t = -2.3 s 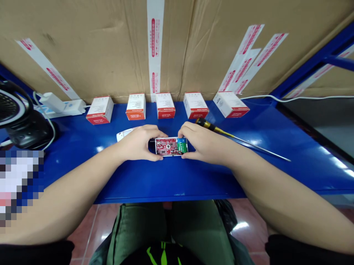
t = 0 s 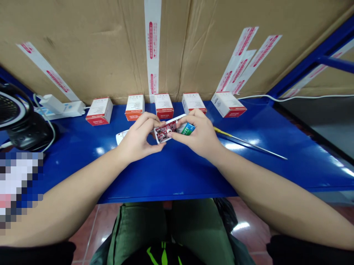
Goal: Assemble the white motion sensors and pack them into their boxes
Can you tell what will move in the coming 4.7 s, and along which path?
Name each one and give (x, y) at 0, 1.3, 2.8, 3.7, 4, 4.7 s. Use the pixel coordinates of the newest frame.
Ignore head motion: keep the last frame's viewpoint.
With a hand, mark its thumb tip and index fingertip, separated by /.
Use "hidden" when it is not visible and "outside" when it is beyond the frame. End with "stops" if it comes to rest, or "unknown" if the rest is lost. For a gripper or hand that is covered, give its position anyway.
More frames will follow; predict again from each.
red circuit board with battery: (173, 131) (188, 152) stops
white sensor back housing: (169, 129) (158, 137) (163, 141) (166, 139) (166, 140) hidden
white sensor front cover: (122, 137) hidden (134, 136) (161, 132) stops
left hand: (164, 140)/(161, 129) (151, 146)/(151, 133) (134, 147)/(136, 125) (157, 143)/(160, 128) (158, 143)/(160, 128) (155, 144)/(160, 127)
right hand: (168, 134)/(177, 132) (187, 132)/(183, 132) (162, 143)/(161, 147) (169, 145)/(166, 120) (167, 145)/(165, 120) (169, 149)/(166, 127)

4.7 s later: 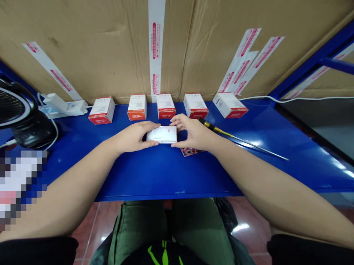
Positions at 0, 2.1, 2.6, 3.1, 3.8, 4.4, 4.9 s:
red circuit board with battery: (189, 152) (189, 152) (189, 152) (189, 152) (192, 146) (126, 152) (117, 128)
white sensor front cover: (162, 134) (165, 133) (165, 133) (165, 133) (137, 110) (97, 104) (99, 105)
red and white box: (102, 110) (102, 110) (104, 111) (101, 113) (97, 117) stops
left hand: (157, 144)/(162, 127) (98, 116)/(103, 112) (98, 122)/(104, 110) unknown
right hand: (171, 148)/(168, 126) (174, 141)/(173, 131) (174, 141)/(173, 131) (175, 140)/(173, 131) (186, 145)/(191, 135) (136, 159)/(129, 155) (118, 132)/(119, 127)

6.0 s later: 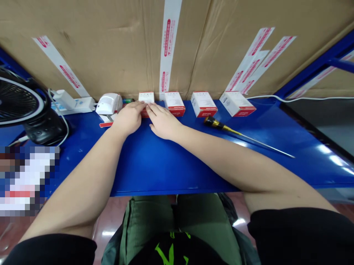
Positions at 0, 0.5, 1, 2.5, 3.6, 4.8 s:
red and white box: (146, 101) (147, 102) (148, 102) (147, 103) (173, 122) (165, 120)
left hand: (139, 112)/(147, 103) (141, 111)/(146, 106) (141, 109)/(146, 108) (140, 106)/(144, 102) (171, 140)/(172, 110) (158, 128)/(162, 106)
right hand: (152, 123)/(144, 109) (153, 123)/(145, 112) (154, 119)/(145, 114) (151, 119)/(146, 106) (172, 141)/(172, 111) (205, 101)/(209, 105)

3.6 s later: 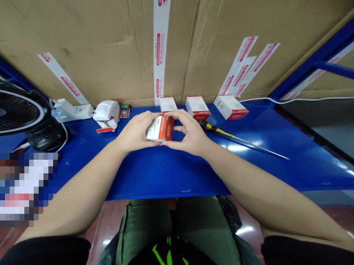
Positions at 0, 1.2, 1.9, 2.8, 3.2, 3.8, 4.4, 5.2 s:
red and white box: (160, 128) (156, 125) (145, 121) (141, 105) stops
white motion sensor: hidden (181, 122) (191, 134) (178, 130) (176, 120) (178, 127) (180, 136) (178, 146)
clear plastic bag: hidden (185, 121) (189, 133) (178, 128) (170, 120) (157, 125) (145, 116) (165, 122)
left hand: (164, 144)/(163, 116) (153, 133)/(156, 112) (147, 129)/(151, 122) (172, 149)/(175, 126) (166, 134)/(159, 129) (149, 118)/(147, 121) (141, 110)/(132, 109) (158, 118)/(156, 118)
right hand: (162, 145)/(163, 117) (194, 107)/(198, 110) (188, 115)/(197, 113) (181, 132)/(186, 111) (182, 120)/(185, 110) (180, 135)/(178, 126) (176, 135)/(178, 131) (174, 127)/(174, 131)

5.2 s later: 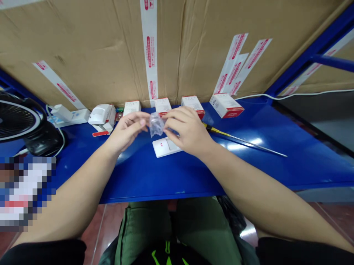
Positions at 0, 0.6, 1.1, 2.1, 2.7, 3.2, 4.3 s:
red and white box: (132, 108) (132, 117) (143, 107) (147, 105) (158, 113) (156, 114) (137, 116)
clear plastic bag: (157, 124) (184, 109) (182, 106) (162, 119) (164, 118) (170, 130) hidden
left hand: (149, 121)/(147, 121) (122, 122)/(122, 117) (130, 106)/(127, 105) (158, 128)/(158, 115) (153, 122)/(154, 112) (160, 133)/(166, 122) (141, 129)/(142, 123)
right hand: (165, 129)/(165, 133) (185, 112)/(185, 110) (177, 117)/(171, 100) (162, 127)/(156, 127) (172, 130)/(163, 128) (173, 116)/(174, 121) (178, 154)/(172, 143)

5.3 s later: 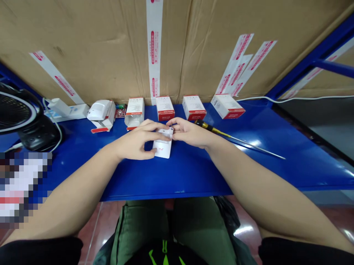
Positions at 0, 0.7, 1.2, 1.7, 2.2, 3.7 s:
white motion sensor: (163, 143) (158, 145) (158, 145) (154, 141) (155, 138) (157, 142)
long yellow and black screwdriver: (232, 138) (222, 136) (247, 84) (206, 114) (214, 142) (213, 144)
left hand: (155, 149)/(170, 143) (161, 150)/(157, 141) (160, 150)/(161, 139) (155, 144)/(161, 136) (161, 146)/(168, 133) (165, 153)/(169, 143)
right hand: (169, 138)/(164, 128) (199, 134)/(213, 136) (241, 94)/(244, 80) (204, 133)/(202, 115) (212, 149)/(220, 153) (213, 145)/(222, 154)

